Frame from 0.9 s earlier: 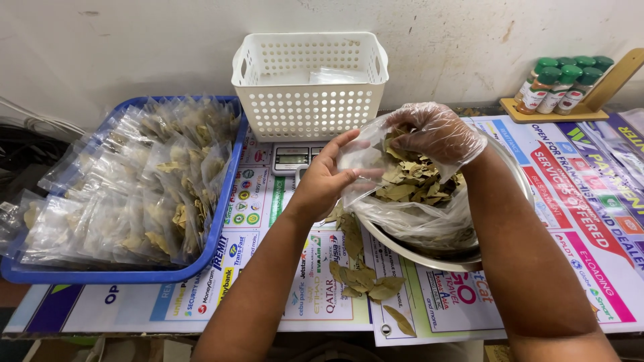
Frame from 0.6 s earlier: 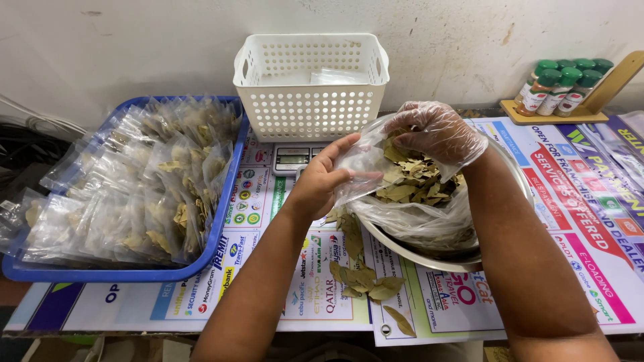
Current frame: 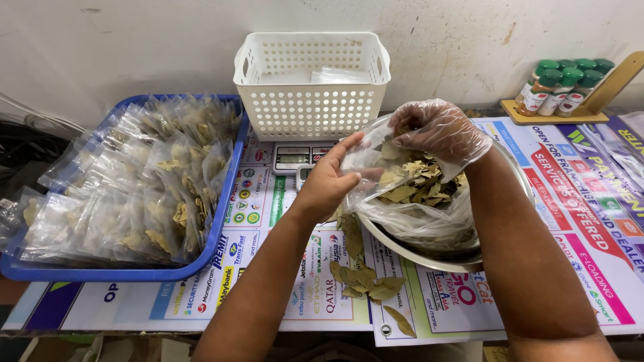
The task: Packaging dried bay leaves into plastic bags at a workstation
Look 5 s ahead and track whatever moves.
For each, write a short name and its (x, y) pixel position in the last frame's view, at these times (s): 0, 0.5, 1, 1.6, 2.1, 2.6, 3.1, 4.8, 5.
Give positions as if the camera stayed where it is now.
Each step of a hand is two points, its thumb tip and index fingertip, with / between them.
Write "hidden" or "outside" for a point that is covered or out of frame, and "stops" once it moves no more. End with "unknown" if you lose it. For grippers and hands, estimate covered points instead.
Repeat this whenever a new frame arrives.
small clear plastic bag: (369, 159) (372, 159) (377, 156) (380, 151) (381, 156) (378, 154) (372, 152) (369, 162) (367, 161)
small bunch of dried bay leaves: (392, 147) (378, 157) (379, 163) (374, 171) (373, 179) (366, 177) (369, 174) (361, 183) (358, 179)
left hand: (357, 180)/(360, 134) (367, 179)/(363, 134) (373, 175)/(358, 124) (358, 156)/(351, 139) (382, 192)/(355, 121) (373, 189)/(358, 125) (388, 191)/(352, 128) (382, 190)/(354, 127) (375, 187)/(352, 127)
right hand: (394, 148)/(388, 133) (382, 149)/(392, 136) (395, 147)/(386, 140) (411, 133)/(408, 136) (402, 143)/(393, 140) (411, 139)/(390, 138) (402, 184)/(399, 165) (440, 132)/(439, 117) (461, 103)/(435, 124)

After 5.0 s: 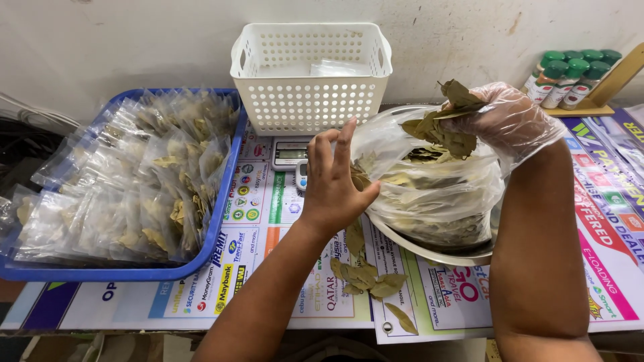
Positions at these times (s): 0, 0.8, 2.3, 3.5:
small clear plastic bag: (370, 157) (387, 163) (368, 149) (363, 143)
small bunch of dried bay leaves: (360, 176) (372, 184) (355, 172) hidden
large handful of dried bay leaves: (448, 121) (422, 130) (373, 143) (359, 138)
left hand: (378, 184)/(355, 122) (386, 196)/(366, 132) (377, 175)/(340, 123) (366, 153)/(356, 129)
right hand: (467, 96)/(439, 118) (402, 137)/(401, 131) (405, 113)/(396, 111) (393, 132)/(393, 130)

